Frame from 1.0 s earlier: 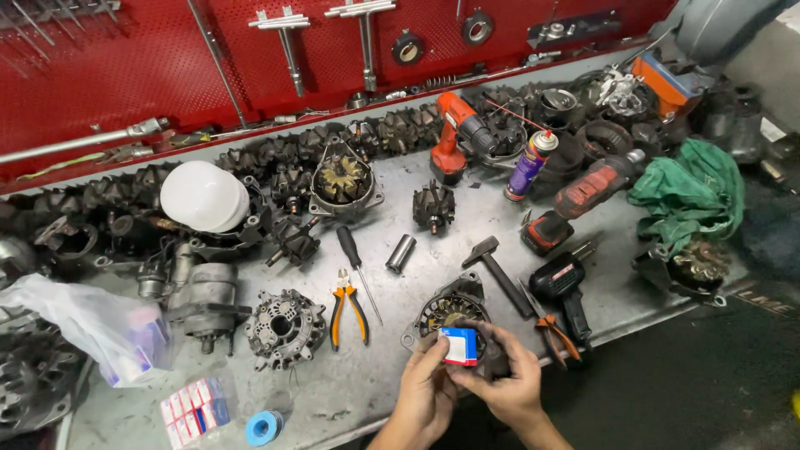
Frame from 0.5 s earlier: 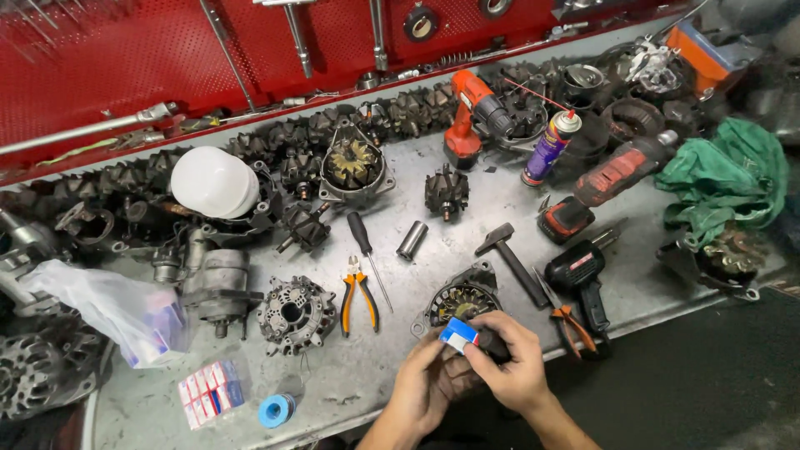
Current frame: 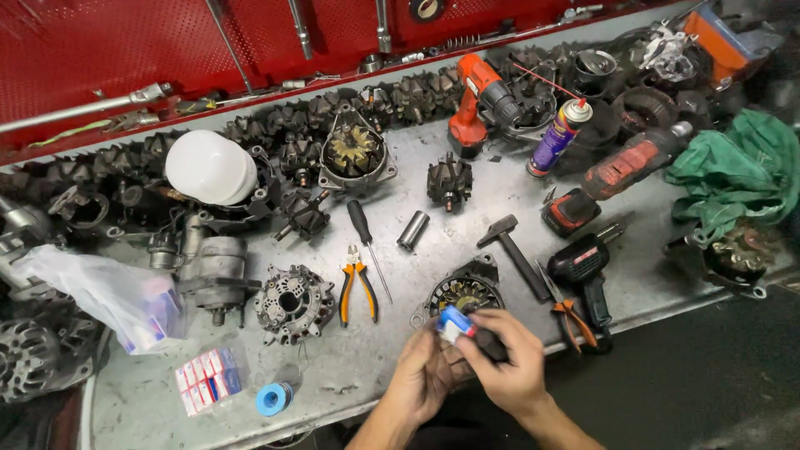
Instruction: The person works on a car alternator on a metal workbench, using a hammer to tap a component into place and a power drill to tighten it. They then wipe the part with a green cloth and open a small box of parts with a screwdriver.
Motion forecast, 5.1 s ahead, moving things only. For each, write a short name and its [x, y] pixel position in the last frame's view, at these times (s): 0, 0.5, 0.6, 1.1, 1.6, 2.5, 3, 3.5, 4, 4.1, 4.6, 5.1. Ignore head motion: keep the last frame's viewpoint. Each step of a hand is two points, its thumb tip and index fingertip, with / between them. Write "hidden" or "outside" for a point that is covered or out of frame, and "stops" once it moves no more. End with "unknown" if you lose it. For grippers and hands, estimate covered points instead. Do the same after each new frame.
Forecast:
small blue, white and red box: [454, 325] [451, 350] [451, 337] [496, 312] [521, 229] stops
metal bearing in clear plastic wrap: hidden hidden hidden [440, 342] [421, 331] [439, 346] [444, 346] [446, 349] [449, 368] [450, 372] [454, 394] [470, 400]
dark-handled screwdriver: [489, 344] [479, 362] [479, 350] [529, 321] [526, 289] [481, 361] [500, 375] [478, 378] hidden hidden hidden hidden
left hand: [427, 331]/[449, 320] [406, 318]/[456, 326] [411, 320]/[453, 327] [431, 327]/[444, 325] [425, 332]/[424, 316] [422, 331]/[441, 321] [422, 332]/[442, 324] [426, 333]/[445, 324] [450, 360]/[459, 382] [461, 371]/[465, 391] [452, 368]/[459, 389] [463, 397]/[471, 385]
right hand: [467, 349]/[478, 329] [444, 377]/[453, 323] [448, 377]/[461, 327] [498, 322]/[516, 291] [535, 292]/[532, 273] [474, 367]/[492, 346] [489, 377]/[514, 361] [468, 375]/[453, 350] [480, 394]/[468, 380] [483, 407]/[487, 395] [472, 400]/[476, 391] [485, 394]/[486, 384]

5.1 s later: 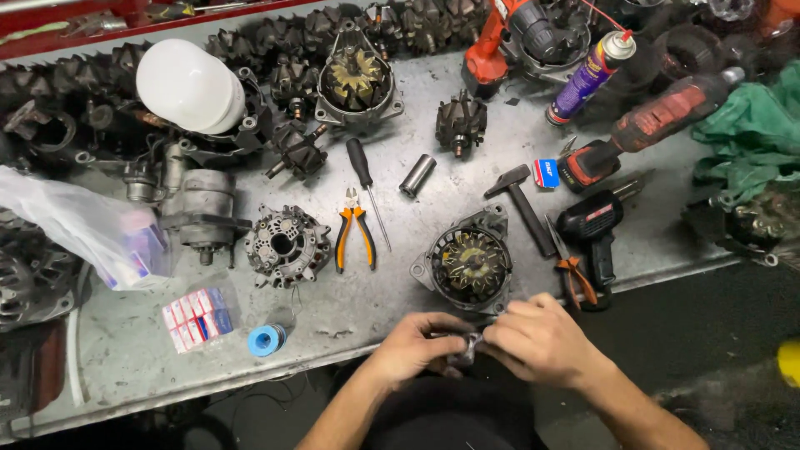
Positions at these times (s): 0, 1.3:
metal bearing in clear plastic wrap: [468, 347] [467, 331]
left hand: [460, 344]/[469, 332] [452, 327]/[456, 324]
right hand: [485, 343]/[487, 334] [482, 325]/[471, 341]

